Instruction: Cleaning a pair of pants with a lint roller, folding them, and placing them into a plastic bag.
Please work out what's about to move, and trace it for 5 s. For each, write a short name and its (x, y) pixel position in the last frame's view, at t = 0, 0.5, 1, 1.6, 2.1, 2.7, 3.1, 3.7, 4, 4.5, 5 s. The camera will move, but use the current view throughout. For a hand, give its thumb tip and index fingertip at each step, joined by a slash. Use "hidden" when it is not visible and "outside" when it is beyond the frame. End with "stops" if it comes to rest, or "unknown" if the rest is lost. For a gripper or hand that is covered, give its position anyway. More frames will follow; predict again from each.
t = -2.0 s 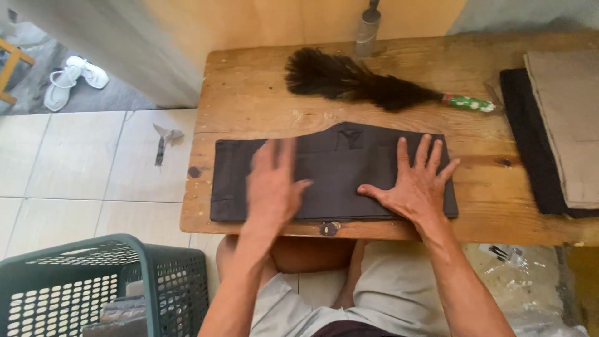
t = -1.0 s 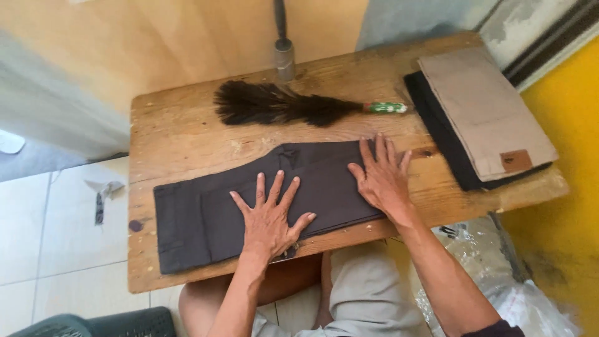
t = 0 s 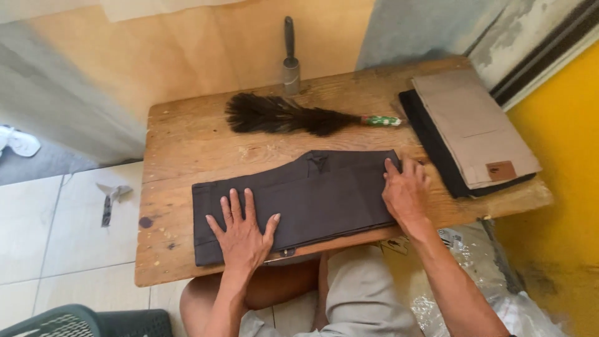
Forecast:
dark grey pants: (299, 204) (299, 204) (312, 201) stops
left hand: (278, 216)/(249, 193) (320, 160)/(319, 155) (310, 153)/(309, 154) (331, 173)/(337, 164) (359, 191)/(339, 160) (338, 203)/(315, 167) (266, 218)/(237, 194) (303, 225)/(279, 191) (281, 221)/(253, 189) (284, 220)/(253, 190) (281, 220)/(249, 191)
right hand: (382, 174)/(383, 162) (346, 181)/(358, 161) (344, 184)/(359, 160) (340, 193)/(368, 156) (354, 184)/(383, 158) (356, 179)/(387, 156) (356, 179)/(388, 157) (359, 180)/(389, 159) (361, 180)/(391, 156) (389, 259)/(401, 250) (382, 275)/(377, 273)

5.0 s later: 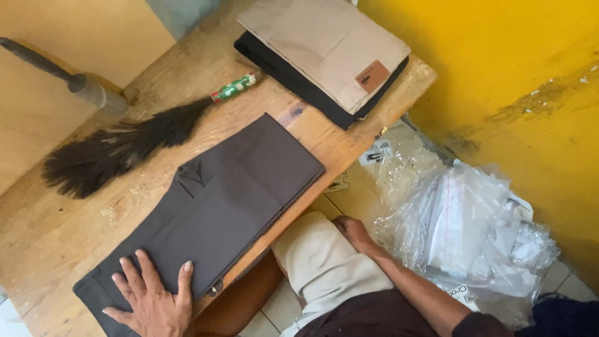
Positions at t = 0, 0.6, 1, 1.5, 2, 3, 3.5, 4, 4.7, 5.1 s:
clear plastic bag: hidden hidden hidden hidden hidden hidden (486, 198) (581, 164) (279, 260) (245, 283)
right hand: (335, 224)/(330, 223) (305, 173)/(323, 149) (300, 176)/(317, 152) (304, 174)/(318, 153) (412, 224)/(418, 216) (485, 199)/(479, 216) (495, 207)/(502, 208) outside (328, 280)/(308, 254) (233, 332)/(209, 312)

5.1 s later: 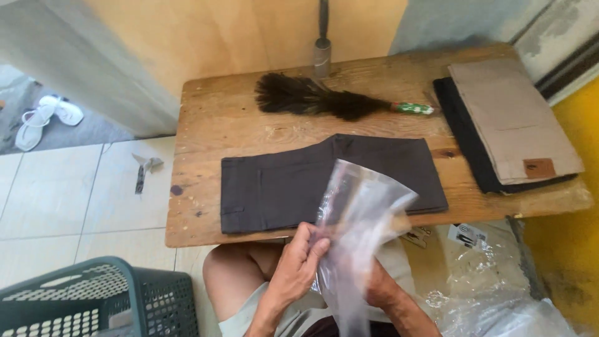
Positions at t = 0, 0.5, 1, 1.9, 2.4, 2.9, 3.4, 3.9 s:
clear plastic bag: (360, 229) (293, 194) (286, 196) stops
left hand: (325, 240)/(323, 244) (224, 203)/(222, 209) (222, 204)/(217, 202) stops
right hand: (334, 253)/(318, 231) (354, 190)/(368, 173) (353, 188)/(367, 173) (352, 188)/(367, 173) (351, 189)/(365, 174) (356, 150)/(361, 143) (341, 135)/(342, 134) (342, 133)/(342, 131)

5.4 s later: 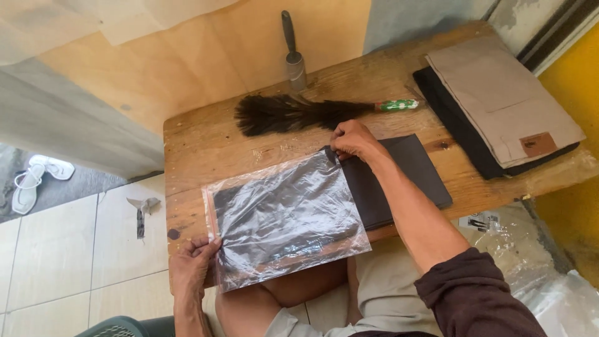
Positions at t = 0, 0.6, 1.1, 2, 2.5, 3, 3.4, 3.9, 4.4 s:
dark grey pants: (332, 198) (332, 198) (332, 198) (332, 198) (332, 198) (332, 198) (332, 198) (325, 200) (297, 201)
clear plastic bag: (284, 218) (292, 216) (293, 217) (248, 223) (225, 137) (248, 104) (240, 107) stops
left hand: (220, 238)/(212, 242) (222, 240)/(213, 240) (224, 240)/(214, 240) (176, 246)/(173, 247) (168, 137)/(173, 129) (252, 132)/(218, 128) (335, 168)/(328, 152) (324, 168)/(327, 151) (281, 132)/(312, 148)
right hand: (335, 146)/(332, 144) (332, 149)/(331, 144) (333, 151)/(331, 146) (335, 143)/(331, 148) (334, 147)/(330, 143) (332, 145)/(331, 141) (373, 150)/(384, 140) (390, 195)/(407, 184) (285, 271)/(286, 233)

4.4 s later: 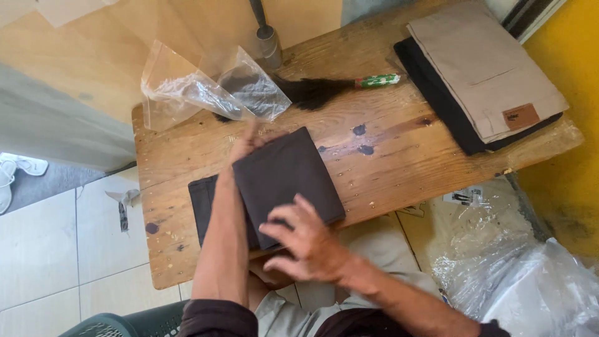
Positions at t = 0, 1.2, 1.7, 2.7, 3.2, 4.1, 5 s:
dark grey pants: (276, 190) (256, 199) (257, 200) (265, 201) (262, 200) stops
left hand: (255, 118)/(290, 133) (228, 173)/(216, 164) (274, 204)/(259, 174) (275, 204)/(259, 173) (275, 205)/(256, 173) (275, 207)/(258, 174) (255, 226)/(261, 218)
right hand: (264, 266)/(263, 227) (270, 173)/(287, 143) (269, 176)/(287, 144) (295, 134)/(290, 132) (290, 135)/(294, 120) (306, 239)/(330, 201) (295, 236)/(327, 194)

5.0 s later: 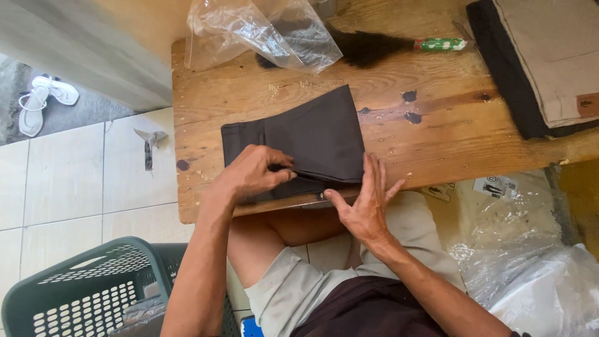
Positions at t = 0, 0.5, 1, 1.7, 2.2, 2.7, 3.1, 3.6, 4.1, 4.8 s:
left hand: (290, 174)/(295, 168) (290, 153)/(283, 168) (275, 118)/(287, 133) (267, 149)/(279, 155) (276, 173)/(273, 162) (278, 180)/(268, 159) (277, 181)/(266, 158) (301, 156)/(301, 129) (336, 165)/(309, 125) (318, 176)/(294, 121)
right hand: (324, 193)/(365, 155) (319, 193)/(365, 154) (328, 184)/(373, 147) (362, 187)/(374, 155) (364, 187)/(360, 152) (353, 176)/(353, 152) (318, 140)/(333, 114) (307, 153)/(324, 119) (315, 124)/(330, 99) (311, 143)/(322, 109)

